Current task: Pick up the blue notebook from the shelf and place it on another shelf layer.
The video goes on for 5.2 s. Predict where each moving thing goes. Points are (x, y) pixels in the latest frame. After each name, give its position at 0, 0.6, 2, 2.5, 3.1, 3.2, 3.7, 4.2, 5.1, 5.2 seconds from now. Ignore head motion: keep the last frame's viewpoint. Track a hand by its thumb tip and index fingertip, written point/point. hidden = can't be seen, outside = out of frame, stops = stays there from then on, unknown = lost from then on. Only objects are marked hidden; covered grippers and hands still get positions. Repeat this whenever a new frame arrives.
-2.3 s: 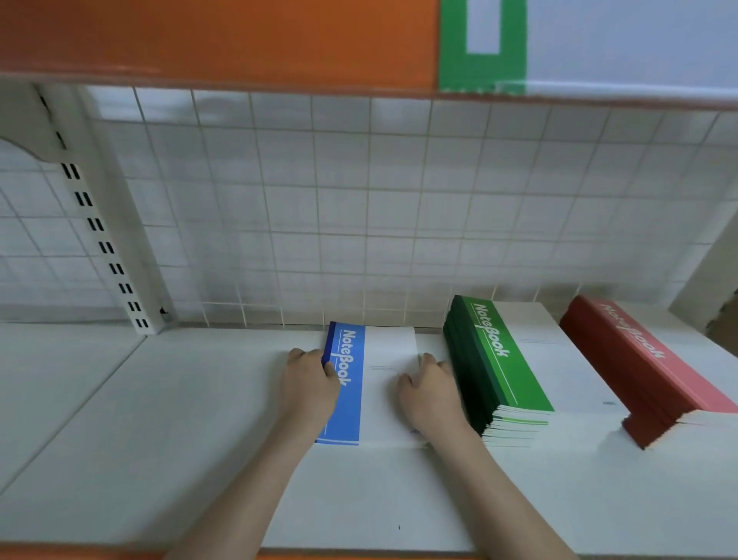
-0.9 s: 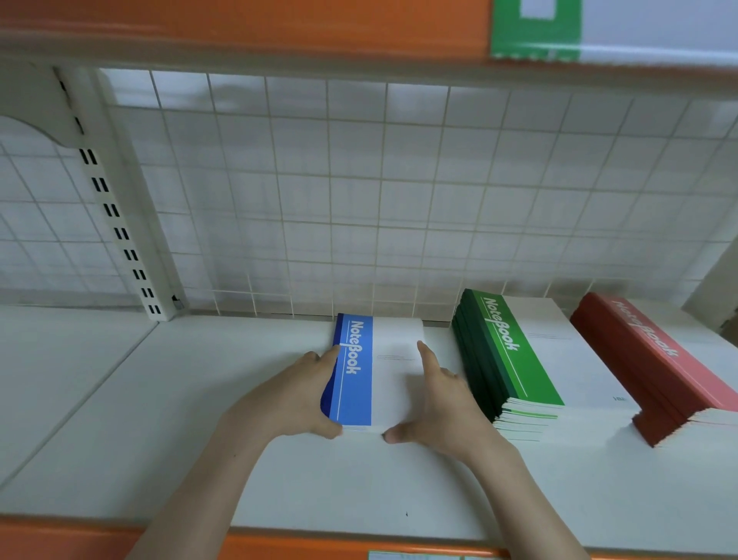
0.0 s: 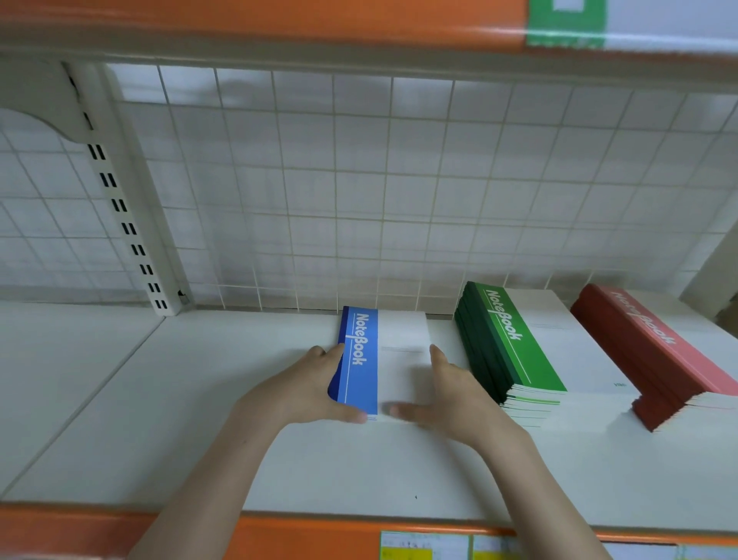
left hand: (368, 412)/(356, 347) (321, 373)/(294, 342) unknown
right hand: (385, 405)/(425, 353) (352, 376)/(358, 341) unknown

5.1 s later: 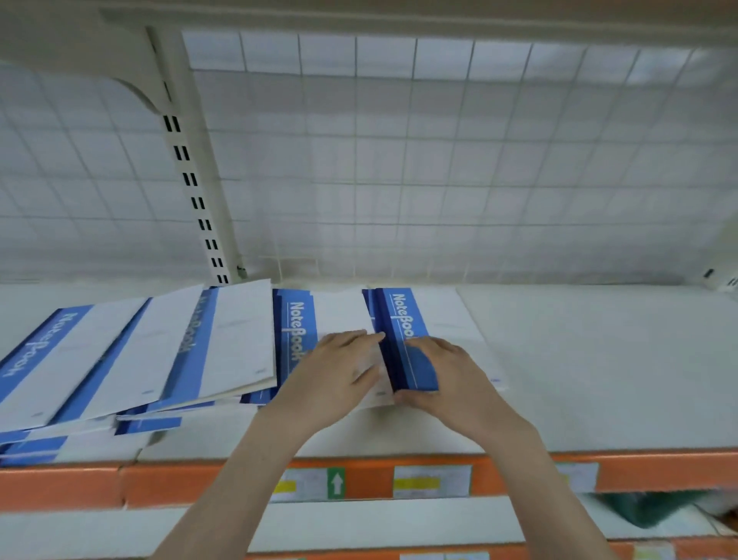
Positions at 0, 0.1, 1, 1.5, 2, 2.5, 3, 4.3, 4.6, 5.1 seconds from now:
stack of blue and white notebooks: (436, 338) (433, 337) (439, 338) (442, 338) (443, 338) (442, 337) (438, 342) (406, 344) (385, 344) (377, 293)
left hand: (382, 361)/(385, 325) (385, 367)/(392, 334) (373, 346)/(377, 328) (357, 341)/(376, 329) (354, 351)/(382, 321) (345, 341)/(348, 315) (346, 339)/(353, 316) (332, 316)/(323, 307) (353, 318)/(348, 311) (336, 294)/(320, 259)
right hand: (389, 392)/(401, 341) (389, 388)/(399, 343) (424, 324)/(417, 285) (393, 339)/(400, 329) (381, 343)/(391, 325) (388, 335)/(393, 333) (380, 342)/(380, 292) (371, 341)/(373, 319) (329, 362)/(336, 344) (399, 287)/(420, 301)

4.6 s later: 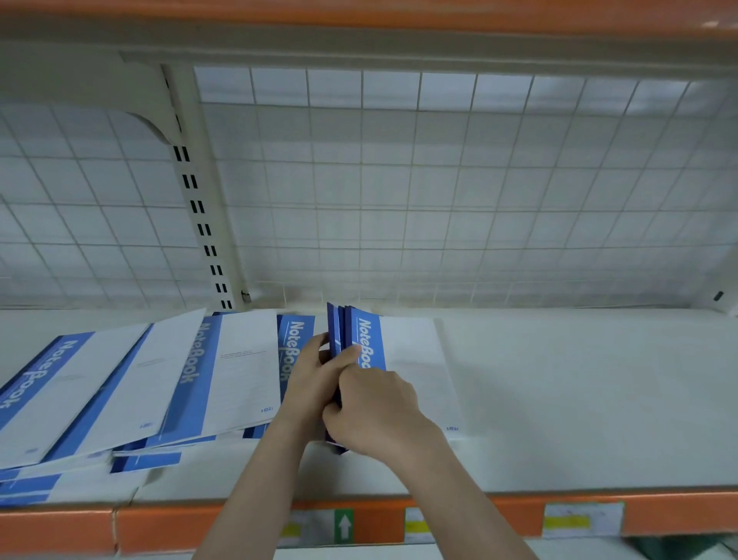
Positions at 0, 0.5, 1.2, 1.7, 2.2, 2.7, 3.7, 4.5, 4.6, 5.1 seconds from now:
stack of blue and white notebooks: (392, 372) (382, 320) (364, 325) (356, 326) (418, 387) outside hidden hidden outside outside
left hand: (359, 346)/(353, 338) (343, 323)/(326, 287) (361, 327)/(346, 316) (337, 311)/(339, 307) (411, 345)/(408, 359) (707, 542)/outside unknown
right hand: (335, 393)/(342, 374) (407, 314)/(428, 328) (398, 304)/(387, 291) (413, 327)/(395, 326) (486, 393)/(477, 431) outside unknown

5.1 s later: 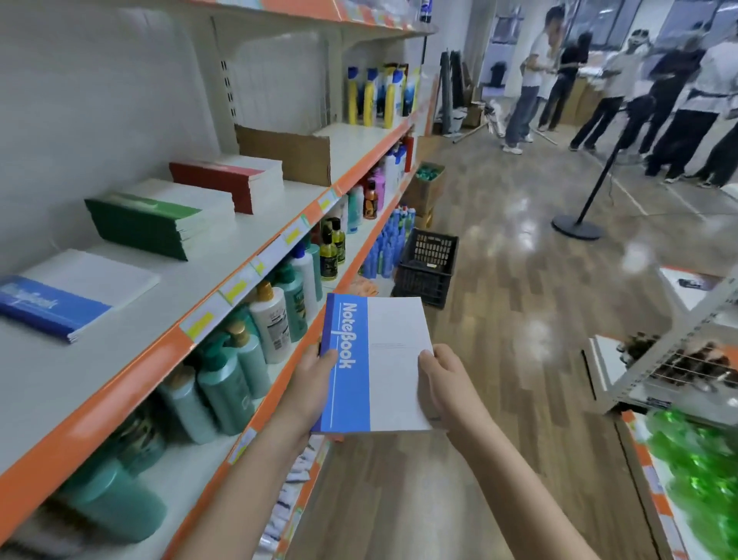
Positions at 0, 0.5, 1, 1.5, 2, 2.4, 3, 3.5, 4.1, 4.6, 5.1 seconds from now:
stack of blue and white notebooks: (375, 363) (311, 310) (196, 325) (120, 316) (86, 311) (80, 312) (74, 320) (73, 313) (75, 313) (77, 313) (70, 308)
left hand: (338, 347)/(348, 344) (282, 290)/(289, 286) (156, 307)/(160, 300) (51, 302)/(70, 303) (15, 310)/(37, 311) (12, 300)/(28, 313) (8, 306)/(19, 312) (114, 309)/(60, 313) (105, 324)/(50, 322) (109, 323)/(52, 321) (103, 282)/(36, 314)
right hand: (426, 351)/(416, 359) (352, 272)/(345, 277) (238, 267)/(235, 277) (164, 252)/(185, 255) (130, 245)/(146, 244) (123, 244)/(133, 249) (91, 263)/(110, 268) (127, 315)/(73, 249) (121, 307)/(91, 241) (123, 309)/(121, 269) (92, 289)/(86, 233)

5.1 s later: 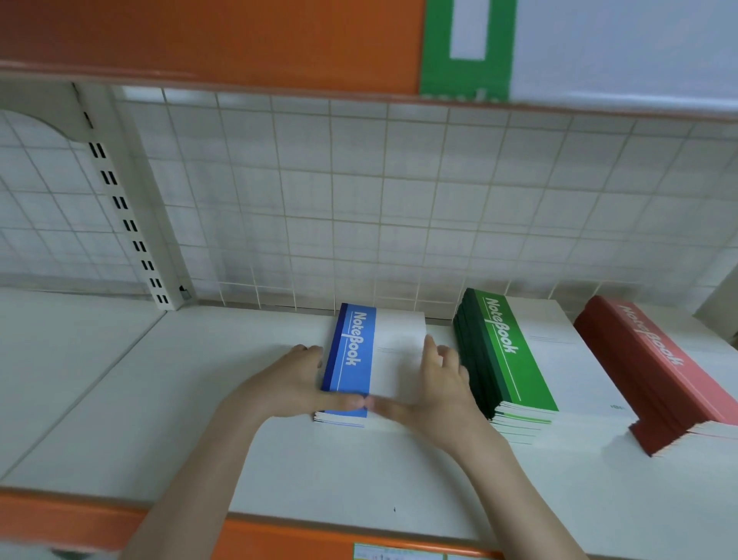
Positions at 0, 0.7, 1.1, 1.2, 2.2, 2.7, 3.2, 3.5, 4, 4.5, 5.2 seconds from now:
left hand: (367, 405)/(332, 367) (107, 408)/(109, 382) outside outside unknown
right hand: (360, 397)/(425, 329) (179, 422)/(180, 391) outside outside outside outside outside outside outside outside outside

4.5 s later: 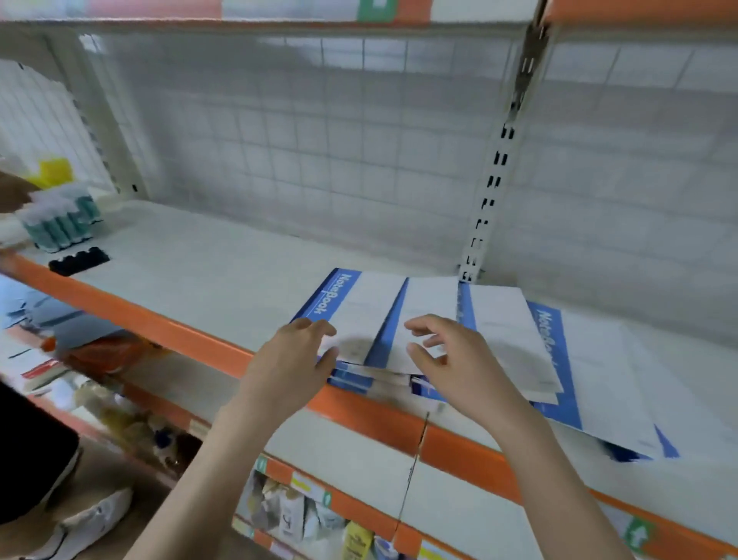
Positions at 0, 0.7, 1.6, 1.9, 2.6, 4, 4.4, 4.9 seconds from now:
bunch of blue and white notebooks: (349, 314) (351, 316) (404, 322) (402, 320) (388, 319) (371, 322) (376, 327) (365, 326)
blue and white notebook: hidden (416, 326) (425, 304) (421, 301) (412, 296) (482, 332) (477, 330) (417, 310)
left hand: (335, 339)/(335, 319) (346, 313)/(314, 296) (374, 291)/(383, 280) (379, 286)/(391, 286) (368, 294)/(354, 282) (367, 285)/(356, 294) (356, 292)/(357, 288) (355, 292)/(357, 289)
right hand: (409, 342)/(400, 323) (399, 308)/(400, 300) (378, 323)/(394, 280) (376, 315)/(394, 276) (379, 310)/(389, 267) (367, 290)/(363, 279) (449, 336)/(471, 287) (393, 294)/(399, 256)

